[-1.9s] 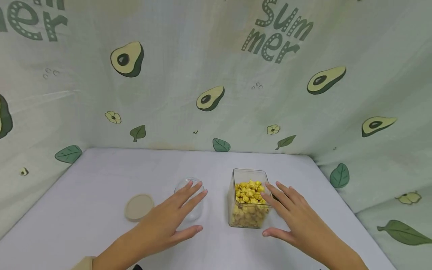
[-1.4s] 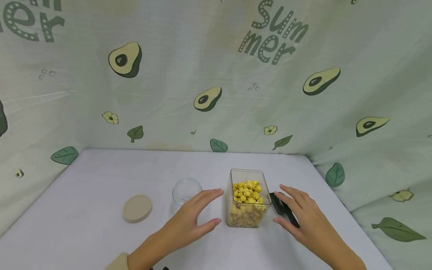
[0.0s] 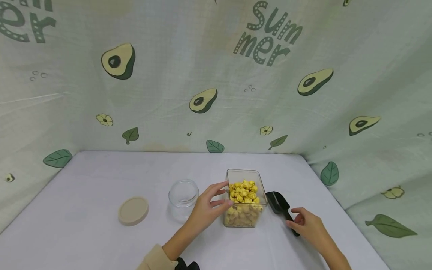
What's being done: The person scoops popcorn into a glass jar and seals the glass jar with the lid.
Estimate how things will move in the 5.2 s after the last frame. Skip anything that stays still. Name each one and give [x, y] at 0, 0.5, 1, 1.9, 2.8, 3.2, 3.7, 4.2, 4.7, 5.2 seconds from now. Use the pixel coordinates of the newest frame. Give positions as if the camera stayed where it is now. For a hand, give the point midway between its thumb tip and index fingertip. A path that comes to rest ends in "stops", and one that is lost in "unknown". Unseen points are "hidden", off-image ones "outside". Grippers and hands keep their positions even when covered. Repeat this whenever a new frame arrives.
black plastic scoop: [281, 205] [281, 205] [281, 204] [284, 192] [275, 187] [268, 197] [254, 203] [248, 201] [248, 199] [258, 202]
right hand: [293, 221] [292, 223] [293, 223] [302, 207] [303, 179] [291, 181] [276, 181] [271, 183] stops

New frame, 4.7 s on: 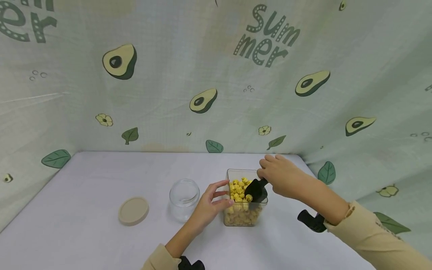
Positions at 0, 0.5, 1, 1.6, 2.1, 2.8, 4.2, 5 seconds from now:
right hand: [271, 182] [271, 181] [267, 180] [264, 197] [263, 196] [261, 195] [271, 191] [268, 190]

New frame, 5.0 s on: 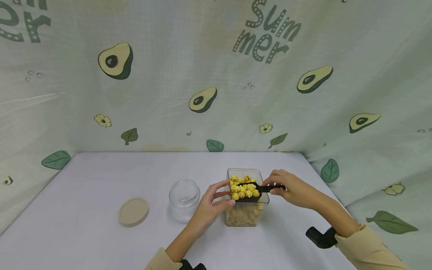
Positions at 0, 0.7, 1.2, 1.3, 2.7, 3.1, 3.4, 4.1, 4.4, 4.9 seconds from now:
black plastic scoop: [253, 192] [254, 191] [253, 188] [253, 188] hidden [253, 184] [254, 183] stops
left hand: [233, 193] [234, 195] [232, 192] [232, 192] [232, 194] [216, 190] [190, 185] [175, 193] [176, 196] [177, 197]

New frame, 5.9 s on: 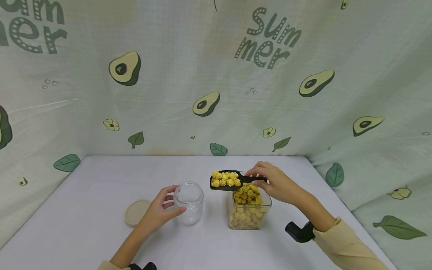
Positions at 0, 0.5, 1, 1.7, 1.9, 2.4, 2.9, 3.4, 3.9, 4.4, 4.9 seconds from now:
black plastic scoop: [232, 181] [217, 180] [211, 182] [209, 184] [208, 184] [207, 183] [206, 183] [204, 183] [205, 180] [213, 176] [232, 173]
right hand: [251, 182] [236, 179] [229, 180] [226, 182] [225, 181] [223, 180] [222, 179] [220, 178] [222, 177] [233, 175] [254, 176]

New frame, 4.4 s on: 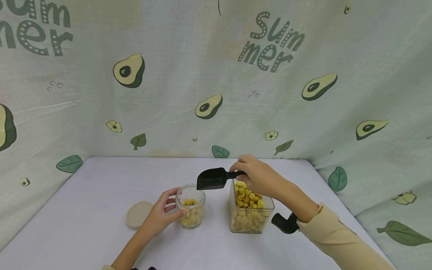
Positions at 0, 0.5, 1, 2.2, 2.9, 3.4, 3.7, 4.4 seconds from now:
black plastic scoop: [215, 178] [235, 176] [255, 181] [269, 179] [267, 180] [265, 179] [265, 179] [260, 180]
left hand: [183, 203] [184, 203] [181, 199] [237, 199] stops
right hand: [235, 178] [257, 179] [277, 187] [292, 185] [291, 181] [291, 176] [288, 176] [275, 176]

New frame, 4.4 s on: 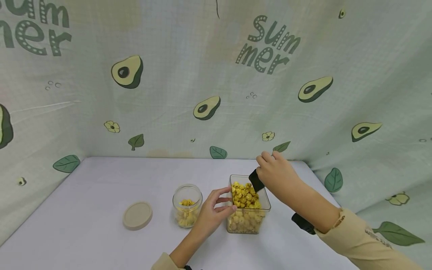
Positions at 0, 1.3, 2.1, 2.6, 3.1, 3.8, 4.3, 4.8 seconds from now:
black plastic scoop: [257, 180] [253, 187] [252, 195] stops
right hand: [271, 176] [263, 180] [264, 188] [266, 187] [267, 187] [262, 195] [264, 194] [266, 196]

